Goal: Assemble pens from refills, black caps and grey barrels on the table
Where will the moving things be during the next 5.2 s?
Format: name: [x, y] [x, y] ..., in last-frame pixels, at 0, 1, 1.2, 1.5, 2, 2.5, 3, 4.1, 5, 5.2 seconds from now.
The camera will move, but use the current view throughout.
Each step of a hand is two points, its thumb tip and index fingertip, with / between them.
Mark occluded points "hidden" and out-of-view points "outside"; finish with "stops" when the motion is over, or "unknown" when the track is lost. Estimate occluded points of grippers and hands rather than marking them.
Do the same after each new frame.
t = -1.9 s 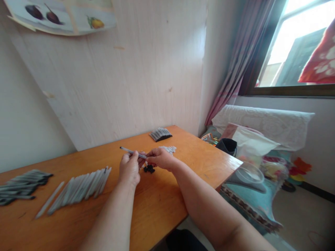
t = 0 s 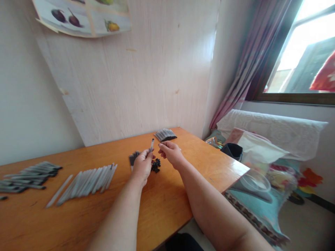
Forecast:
grey pen with black end: [151, 147] [159, 148] [158, 148] [156, 148] [150, 151] [146, 152] [163, 139] [174, 131] [169, 133] [168, 133]
left hand: [154, 153]/[154, 150] [151, 152]/[149, 153] [149, 152]/[148, 153] [145, 152]/[144, 151] [138, 152]/[136, 149] [134, 152]/[130, 149] [133, 160]/[131, 154] [137, 165]/[137, 161] stops
right hand: [160, 145]/[159, 148] [171, 141]/[172, 144] [170, 142]/[171, 145] [169, 143]/[169, 145] [163, 151]/[163, 152] [161, 155]/[161, 156] [169, 143]/[171, 148] [177, 133]/[178, 136] [171, 135]/[172, 137] [170, 136]/[172, 138]

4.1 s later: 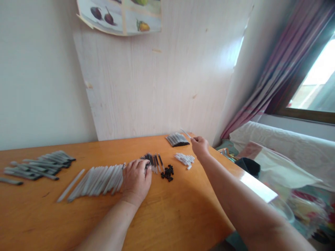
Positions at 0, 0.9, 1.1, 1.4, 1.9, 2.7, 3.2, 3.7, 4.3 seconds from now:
grey pen with black end: [189, 136] [181, 138] [181, 138] [181, 138] [182, 138] [182, 138] [183, 137] hidden hidden
grey pen barrel: hidden hidden hidden hidden hidden hidden hidden [116, 184] [123, 179]
left hand: [149, 168]/[149, 164] [150, 169]/[150, 165] [149, 169]/[149, 165] [149, 169]/[150, 165] [149, 169]/[150, 166] [149, 170]/[150, 166] [148, 169]/[149, 165] [145, 165]/[145, 159] [123, 168]/[120, 171]
right hand: [192, 139]/[191, 142] [183, 140]/[184, 142] [183, 141]/[183, 143] [183, 142]/[183, 144] [184, 141]/[184, 144] [186, 141]/[185, 144] [187, 142]/[186, 145] unknown

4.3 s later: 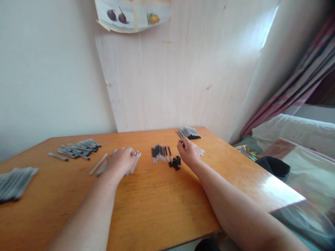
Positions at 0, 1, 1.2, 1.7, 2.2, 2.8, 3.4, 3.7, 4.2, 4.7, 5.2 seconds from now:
grey pen barrel: [136, 163] [141, 159] [147, 156] [153, 150] [146, 153] [144, 154] [144, 154] [144, 155] [136, 153] [138, 162] [138, 162]
left hand: [136, 155]/[134, 157] [138, 161]/[136, 163] [143, 159]/[143, 161] [155, 151]/[155, 150] [148, 145]/[148, 150] [147, 145]/[147, 150] [147, 146]/[147, 152] [147, 146]/[147, 152] [142, 152]/[141, 156] [146, 162]/[141, 164] [142, 164]/[140, 164]
right hand: [180, 143]/[180, 145] [182, 143]/[181, 145] [177, 147]/[174, 144] [165, 157]/[163, 157] [175, 151]/[171, 149] [165, 160]/[165, 159] [162, 165]/[163, 164] [164, 163]/[161, 163] [168, 161]/[163, 157] stops

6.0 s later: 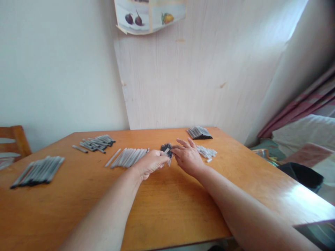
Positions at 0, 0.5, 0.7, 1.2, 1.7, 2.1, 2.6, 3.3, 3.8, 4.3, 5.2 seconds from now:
grey pen barrel: [159, 159] [163, 162] [163, 164] [163, 164] [163, 165] [164, 164] [164, 163] [163, 164] [163, 165] [163, 165] [167, 165]
black ink refill: [173, 149] [186, 144] [186, 142] [187, 142] [183, 145] [180, 147] [173, 154] hidden hidden hidden hidden
small black cap: hidden hidden hidden hidden hidden hidden hidden hidden [190, 161] [192, 162] [181, 153]
left hand: [170, 160]/[167, 163] [172, 156]/[172, 161] [173, 160]/[172, 163] [172, 160]/[172, 163] [173, 161]/[172, 164] [173, 160]/[173, 163] [173, 159]/[173, 163] [172, 157]/[171, 162] [171, 157]/[171, 162] [172, 158]/[172, 163] [176, 163]/[176, 168]
right hand: [176, 154]/[169, 152] [188, 137]/[178, 141] [190, 136]/[179, 139] [191, 136]/[180, 139] [186, 139]/[175, 143] [183, 141]/[173, 145] [182, 142]/[171, 146] [193, 152]/[192, 152] [192, 160]/[194, 160] [196, 164]/[197, 164] [183, 154]/[184, 152]

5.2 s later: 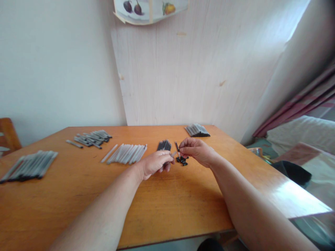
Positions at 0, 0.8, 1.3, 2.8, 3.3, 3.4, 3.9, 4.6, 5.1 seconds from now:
right hand: [181, 151]/[182, 149] [179, 153]/[180, 151] [179, 154]/[179, 152] [175, 150]/[183, 159] [178, 144]/[184, 159] [179, 142]/[182, 156] [177, 150]/[179, 155] [175, 147]/[183, 159] [177, 149]/[178, 154]

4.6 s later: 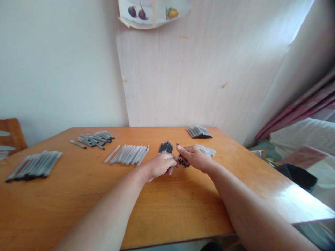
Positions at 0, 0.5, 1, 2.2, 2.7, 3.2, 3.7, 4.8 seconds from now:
grey pen barrel: [168, 162] [168, 162] [168, 162] [165, 150] [165, 151] [166, 152] [166, 155] [172, 158]
left hand: [177, 163]/[179, 168] [176, 161]/[177, 165] [177, 163]/[177, 167] [158, 136]/[159, 141] [159, 140]/[159, 142] [160, 140]/[160, 142] [161, 140]/[158, 141] [162, 141]/[163, 140]
right hand: [177, 148]/[186, 161] [179, 151]/[181, 155] [177, 150]/[184, 160] [169, 161]/[175, 164] [169, 163]/[176, 166] [170, 163]/[174, 168] [169, 159]/[170, 167] [176, 160]/[174, 165]

